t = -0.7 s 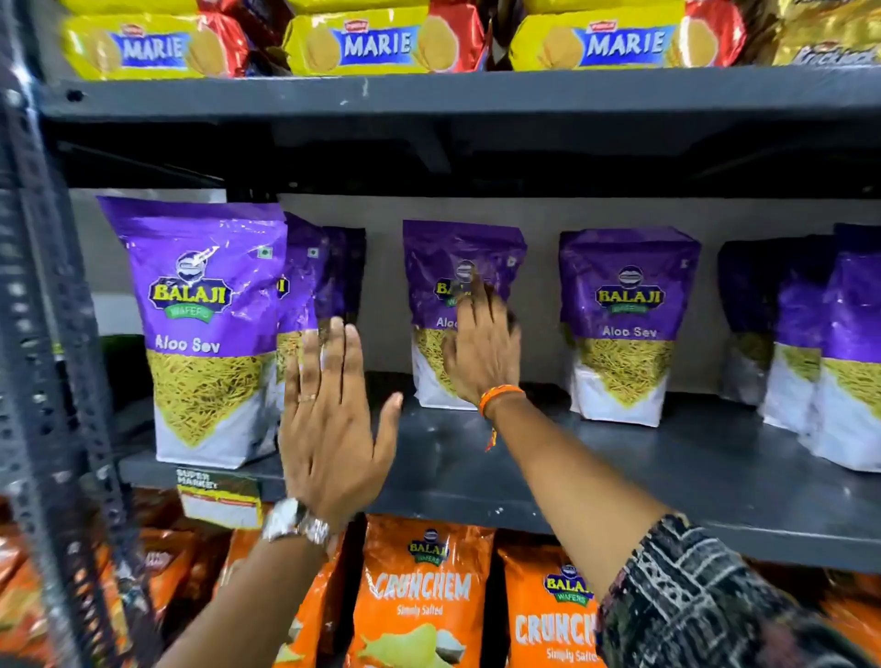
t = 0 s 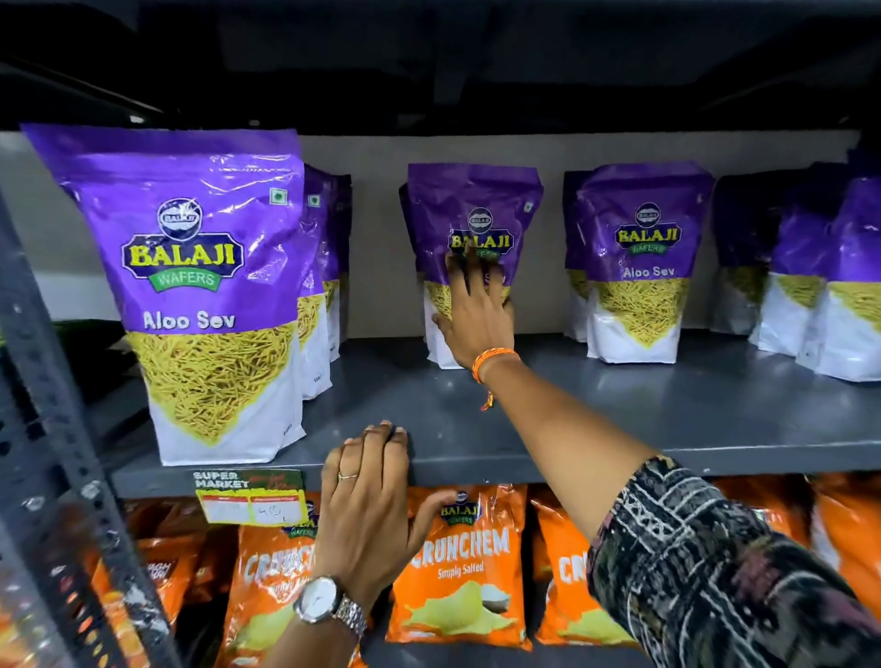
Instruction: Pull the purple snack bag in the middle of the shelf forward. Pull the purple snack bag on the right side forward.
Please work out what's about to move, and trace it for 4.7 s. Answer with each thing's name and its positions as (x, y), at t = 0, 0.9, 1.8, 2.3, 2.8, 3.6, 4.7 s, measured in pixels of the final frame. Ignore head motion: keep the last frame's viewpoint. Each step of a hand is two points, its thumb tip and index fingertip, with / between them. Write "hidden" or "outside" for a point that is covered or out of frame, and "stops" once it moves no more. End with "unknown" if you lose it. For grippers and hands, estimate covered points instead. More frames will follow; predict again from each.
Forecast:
purple Balaji Aloo Sev bag: (474, 266) (489, 291) (492, 297) (487, 293) stops
purple Balaji Aloo Sev bag: (641, 264) (641, 264) (641, 264) (641, 264) (641, 264) (641, 264) (666, 267)
left hand: (446, 479)/(388, 440) (427, 476)/(392, 443) (428, 480)/(393, 448) (422, 477)/(393, 444) (433, 476)/(393, 442) (645, 465)/(595, 406) (645, 466)/(589, 431)
right hand: (437, 320)/(456, 258) (444, 358)/(465, 271) (438, 379)/(469, 285) (436, 373)/(468, 283) (448, 369)/(482, 287) (625, 313)/(660, 264) (640, 322)/(657, 263)

